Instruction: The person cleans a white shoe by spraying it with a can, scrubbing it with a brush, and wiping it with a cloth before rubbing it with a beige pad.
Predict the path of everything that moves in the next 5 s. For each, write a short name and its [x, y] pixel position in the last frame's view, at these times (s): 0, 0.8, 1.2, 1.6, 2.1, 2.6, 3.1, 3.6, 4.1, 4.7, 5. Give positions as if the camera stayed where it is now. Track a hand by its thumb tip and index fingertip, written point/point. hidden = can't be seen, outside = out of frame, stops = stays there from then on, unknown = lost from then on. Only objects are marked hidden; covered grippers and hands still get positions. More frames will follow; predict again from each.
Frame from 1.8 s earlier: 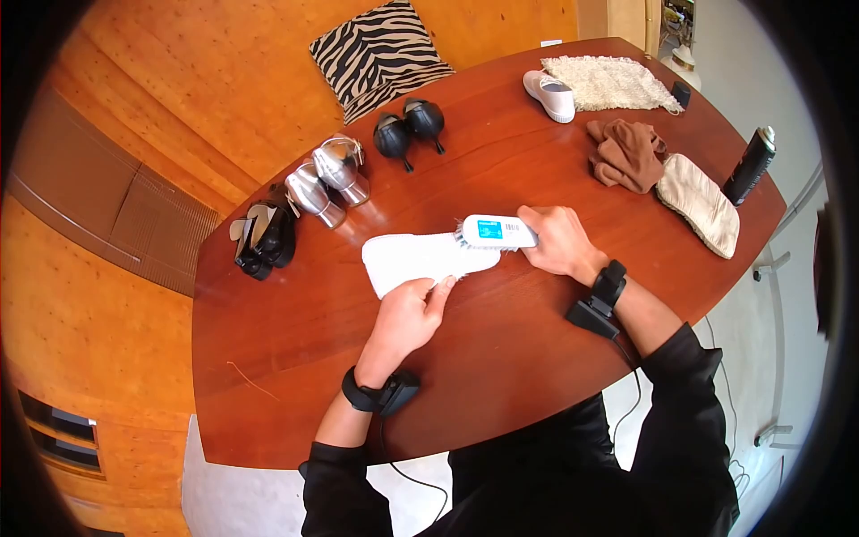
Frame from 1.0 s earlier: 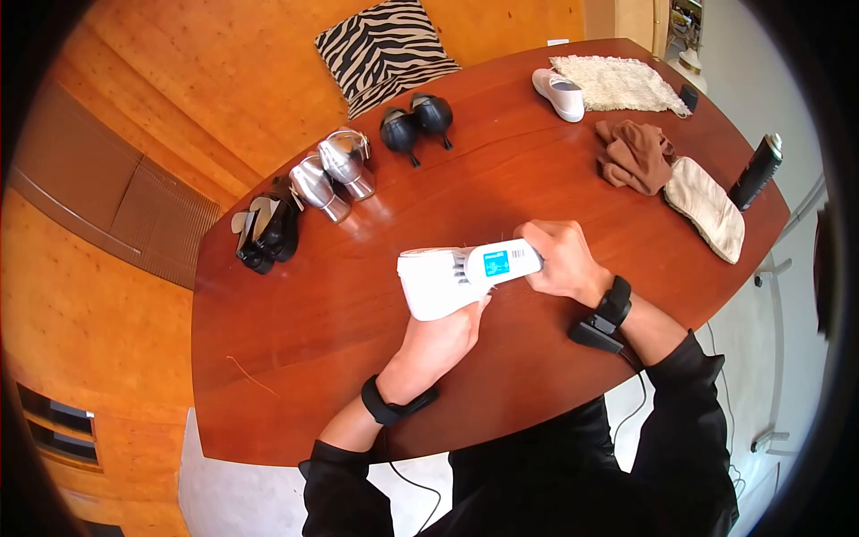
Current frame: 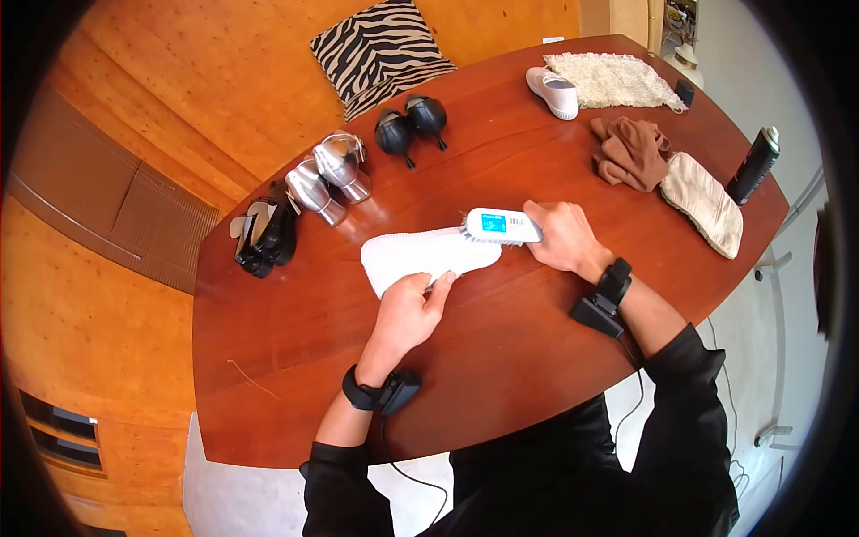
white lace-up shoe: [429, 256] [444, 289] [434, 272] [430, 254] [438, 283] [436, 267] [437, 268] [442, 287] [431, 259] [438, 284] [435, 278]
white scrub brush with blue label: [509, 226] [501, 276] [503, 240] [508, 223] [499, 268] [504, 232] [508, 226] [501, 264] [511, 218] [499, 258] [499, 251]
left hand: [451, 276]/[432, 300] [469, 298]/[473, 286] [472, 294]/[460, 299] [448, 271]/[424, 299] [483, 297]/[478, 291] [473, 290]/[455, 306] [472, 291]/[455, 302] [482, 298]/[484, 289] [458, 282]/[439, 304] [483, 298]/[482, 288] [479, 296]/[470, 291]
right hand: [532, 234]/[534, 224] [512, 264]/[518, 254] [523, 245]/[527, 233] [534, 232]/[538, 221] [517, 259]/[519, 248] [529, 240]/[531, 230] [530, 233]/[534, 223] [516, 258]/[520, 247] [534, 231]/[536, 221] [518, 257]/[522, 246] [520, 253]/[525, 241]

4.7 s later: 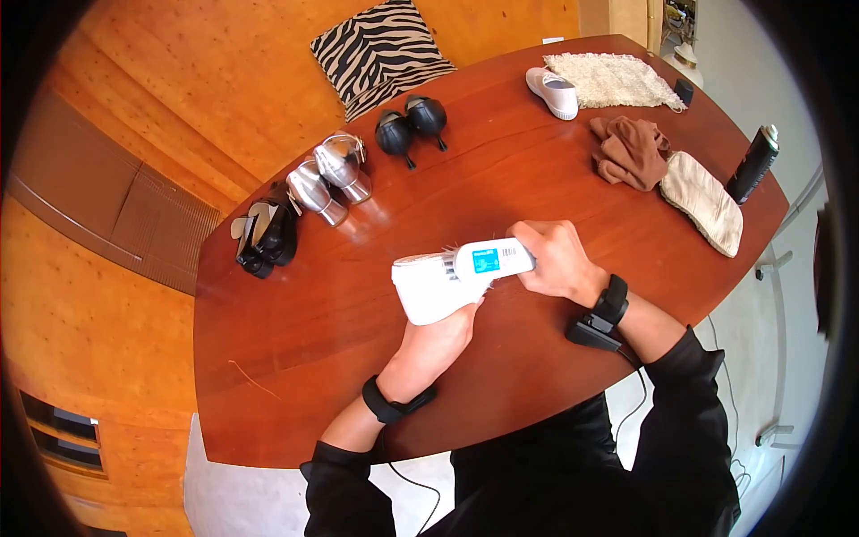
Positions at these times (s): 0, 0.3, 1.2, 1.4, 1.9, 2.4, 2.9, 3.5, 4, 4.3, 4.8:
white lace-up shoe: [439, 283] [436, 277] [437, 248] [432, 244] [425, 240] [430, 237] [431, 242] [438, 245] [444, 246] [455, 250] [464, 255]
white scrub brush with blue label: [499, 258] [499, 250] [512, 216] [511, 218] [510, 227] [513, 234] [517, 230] [519, 229] [519, 233] [527, 216] [530, 216]
left hand: [483, 297]/[482, 287] [479, 295]/[471, 290] [430, 261]/[436, 272] [414, 251]/[426, 253] [394, 245]/[411, 233] [395, 247]/[416, 232] [396, 250]/[415, 236] [402, 253]/[423, 239] [407, 255]/[430, 241] [413, 262]/[435, 244] [445, 278]/[457, 267]
right hand: [518, 257]/[522, 246] [520, 252]/[525, 240] [537, 229]/[538, 220] [533, 233]/[533, 224] [531, 237]/[534, 226] [532, 236]/[536, 227] [527, 238]/[534, 229] [530, 233]/[537, 225] [527, 236]/[536, 229] [529, 228]/[538, 222] [529, 227]/[538, 225]

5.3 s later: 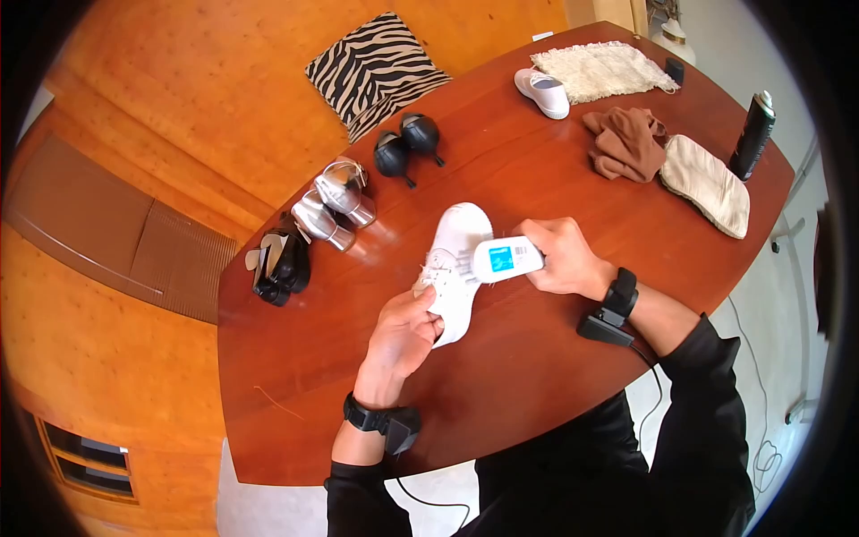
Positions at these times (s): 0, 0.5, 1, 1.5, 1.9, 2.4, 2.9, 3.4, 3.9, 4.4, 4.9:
white lace-up shoe: [454, 273] [459, 269] [472, 278] [469, 277] stops
white scrub brush with blue label: [511, 256] [521, 237] [523, 233] [518, 232] [512, 242] [513, 237] [510, 231] [503, 245] [502, 247] [501, 255] [507, 235]
left hand: [426, 291]/[444, 281] [448, 301]/[461, 281] [456, 303]/[470, 300] [444, 291]/[464, 288] [437, 285]/[461, 286] [441, 278]/[460, 298] [443, 276]/[462, 297] [480, 301]/[479, 314] [481, 305]/[479, 319] stops
right hand: [523, 254]/[528, 247] [529, 241]/[529, 234] [527, 239]/[532, 231] [527, 238]/[530, 231] [528, 243]/[531, 235] [530, 243]/[536, 232] [530, 240]/[535, 230] [527, 255]/[527, 243] [527, 255]/[528, 242] [523, 261]/[525, 249] [526, 249]/[530, 238]

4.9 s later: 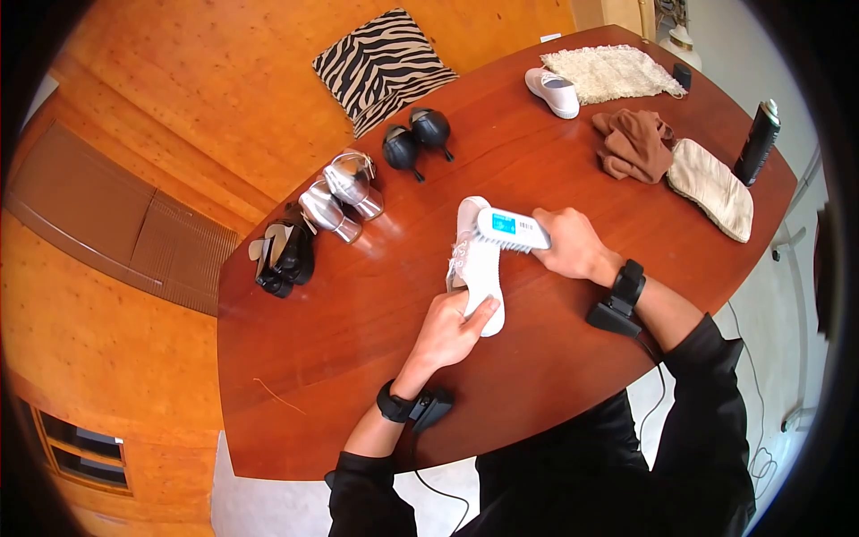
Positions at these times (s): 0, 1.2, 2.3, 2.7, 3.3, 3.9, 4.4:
white lace-up shoe: [476, 266] [465, 267] [437, 263] [443, 267] [489, 289] [464, 275] [463, 276]
white scrub brush with blue label: [517, 230] [499, 237] [491, 255] [490, 251] [494, 237] [491, 249] [495, 251]
left hand: [495, 300]/[491, 312] [493, 300]/[489, 300] [471, 282]/[451, 260] [489, 294]/[463, 261] [544, 339]/[517, 314] [513, 307]/[488, 275] [513, 306]/[487, 274]
right hand: [536, 245]/[539, 233] [530, 274]/[516, 237] [536, 278]/[505, 239] [535, 276]/[505, 239] [539, 266]/[510, 224] [532, 275]/[509, 234] [545, 276]/[512, 235]

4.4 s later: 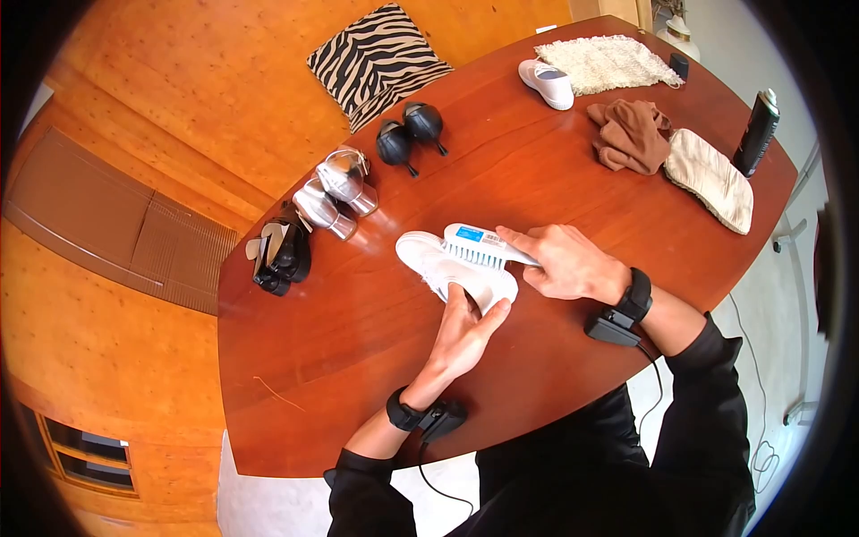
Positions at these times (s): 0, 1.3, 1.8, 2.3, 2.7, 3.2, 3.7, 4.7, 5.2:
white lace-up shoe: [455, 271] [423, 266] [440, 271] [467, 275] [474, 277] [478, 275] [478, 274] [469, 280] [458, 269]
white scrub brush with blue label: [487, 246] [484, 247] [480, 244] [477, 237] [478, 230] [483, 215] [482, 214] [479, 240] [479, 236]
left hand: [506, 301]/[480, 269] [492, 293]/[461, 274] [515, 313]/[478, 269] [532, 338]/[497, 275] [542, 354]/[509, 281] [553, 361]/[520, 313] [551, 360]/[517, 324] [535, 328]/[507, 283] [520, 320]/[485, 262]
right hand: [538, 270]/[504, 229] [529, 273]/[501, 230] [526, 273]/[494, 225] [525, 271]/[493, 221] [525, 268]/[496, 216] [510, 254]/[502, 204] [511, 247]/[498, 203] [508, 264]/[494, 229] [507, 263]/[493, 224]

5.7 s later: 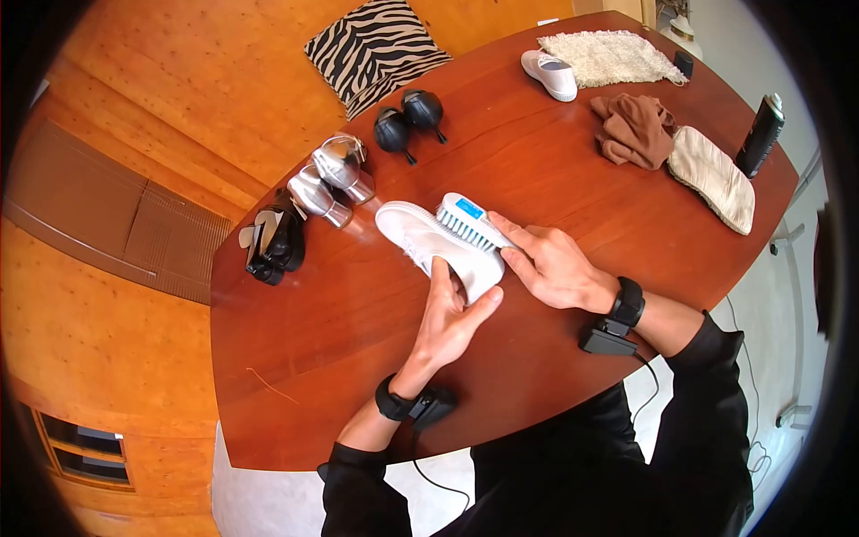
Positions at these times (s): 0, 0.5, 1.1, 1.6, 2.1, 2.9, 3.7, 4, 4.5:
white lace-up shoe: [439, 248] [415, 239] [422, 241] [464, 259] [476, 268] [494, 275] [458, 257] [455, 253] [447, 249]
white scrub brush with blue label: [481, 226] [480, 225] [479, 225] [482, 219] [482, 211] [486, 205] [480, 214] stops
left hand: [497, 292]/[468, 248] [472, 279]/[440, 234] [496, 306]/[459, 239] [533, 344]/[503, 274] [546, 367]/[517, 287] [555, 373]/[527, 306] [535, 345]/[502, 277] [527, 338]/[492, 268] [516, 327]/[480, 254]

